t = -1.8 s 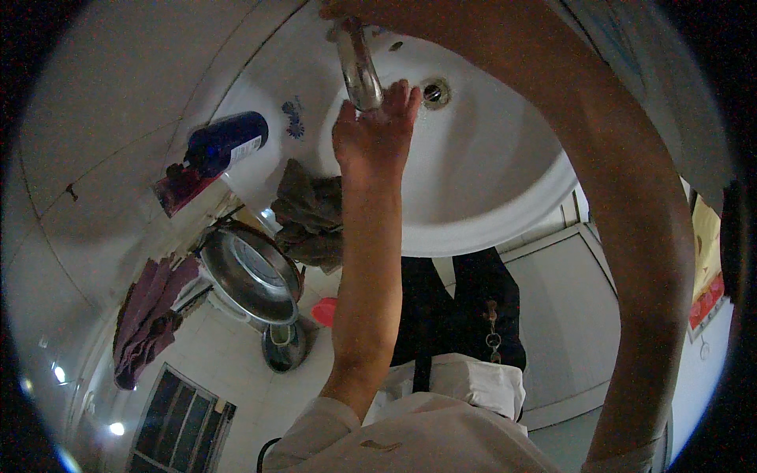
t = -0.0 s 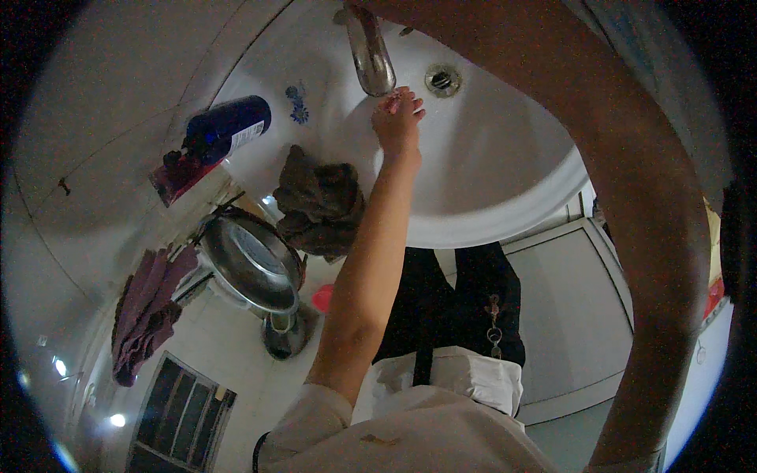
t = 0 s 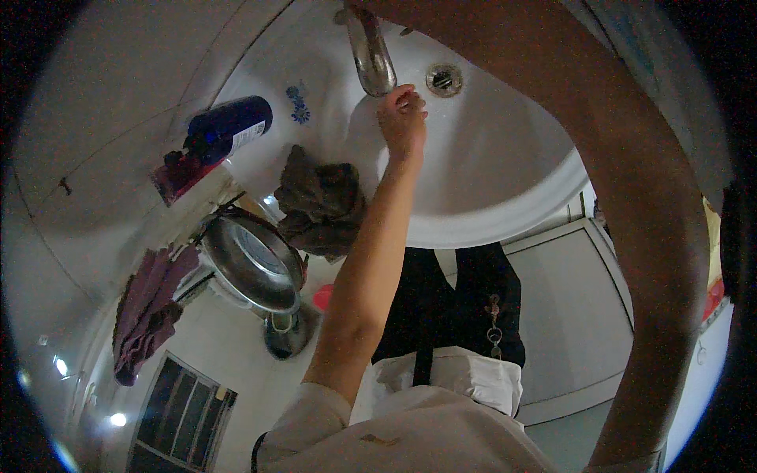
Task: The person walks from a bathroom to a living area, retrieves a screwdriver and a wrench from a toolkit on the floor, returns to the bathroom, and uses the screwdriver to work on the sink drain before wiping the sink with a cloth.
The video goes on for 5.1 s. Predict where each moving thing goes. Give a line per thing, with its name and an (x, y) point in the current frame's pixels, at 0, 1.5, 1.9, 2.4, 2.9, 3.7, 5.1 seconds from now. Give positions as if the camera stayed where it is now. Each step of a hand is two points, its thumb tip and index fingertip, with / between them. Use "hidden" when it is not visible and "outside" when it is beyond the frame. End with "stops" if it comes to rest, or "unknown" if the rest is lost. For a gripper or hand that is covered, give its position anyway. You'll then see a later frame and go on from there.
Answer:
left hand: (417, 95)/(413, 89) (433, 87)/(435, 79) (438, 84)/(433, 87) (434, 87)/(436, 89) (435, 87)/(440, 88) (435, 82)/(433, 84) (442, 81)/(438, 85)
right hand: outside (526, 133)/(533, 128) stops

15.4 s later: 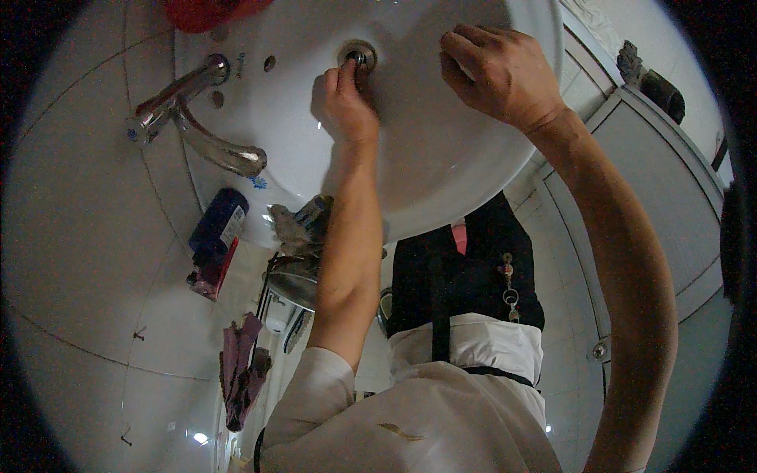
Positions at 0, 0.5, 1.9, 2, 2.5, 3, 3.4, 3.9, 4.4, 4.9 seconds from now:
left hand: (352, 77)/(351, 62) (364, 71)/(359, 62) (366, 83)/(356, 67) (365, 83)/(356, 68) (368, 78)/(365, 62) (354, 72)/(345, 59) (349, 69)/(346, 64) (360, 65)/(353, 66) (367, 63)/(358, 63) (379, 78)/(368, 60)

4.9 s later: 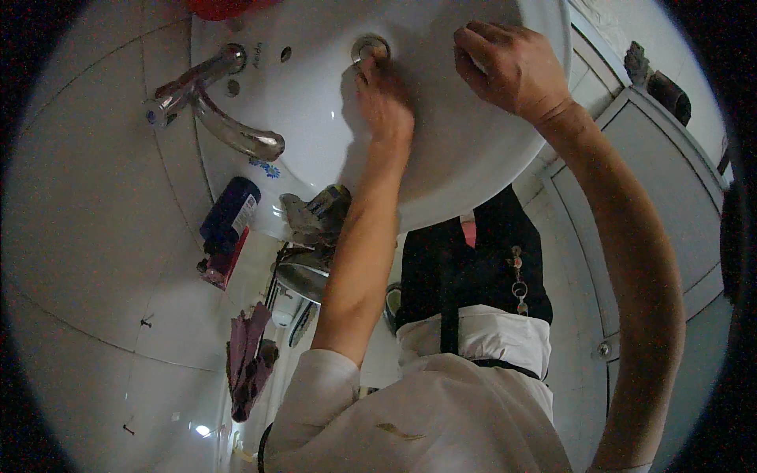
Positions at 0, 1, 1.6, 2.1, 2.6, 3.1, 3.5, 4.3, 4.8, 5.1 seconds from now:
left hand: (394, 72)/(383, 55) (387, 82)/(374, 61) (386, 75)/(373, 57) (371, 67)/(362, 49) (371, 66)/(364, 53) (371, 53)/(363, 56) (371, 53)/(363, 57) (367, 59)/(360, 60) stops

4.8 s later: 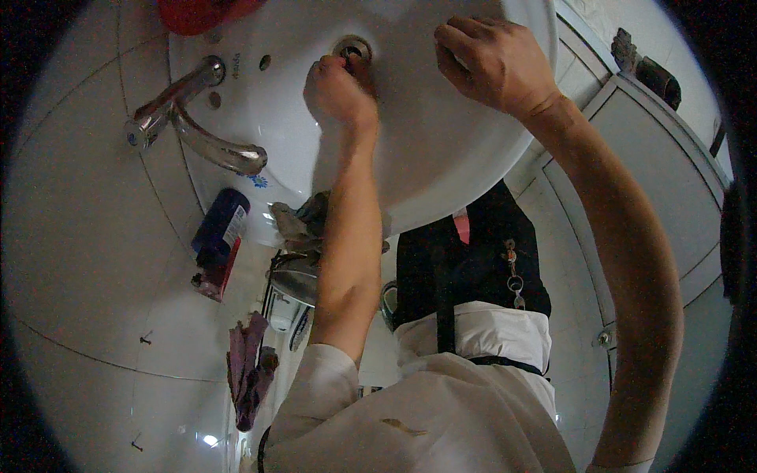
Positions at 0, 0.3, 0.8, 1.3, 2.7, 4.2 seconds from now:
left hand: (346, 61)/(343, 61) (352, 62)/(345, 62) (353, 69)/(342, 62) (354, 60)/(349, 57) (356, 75)/(347, 66) (342, 57)/(338, 50)

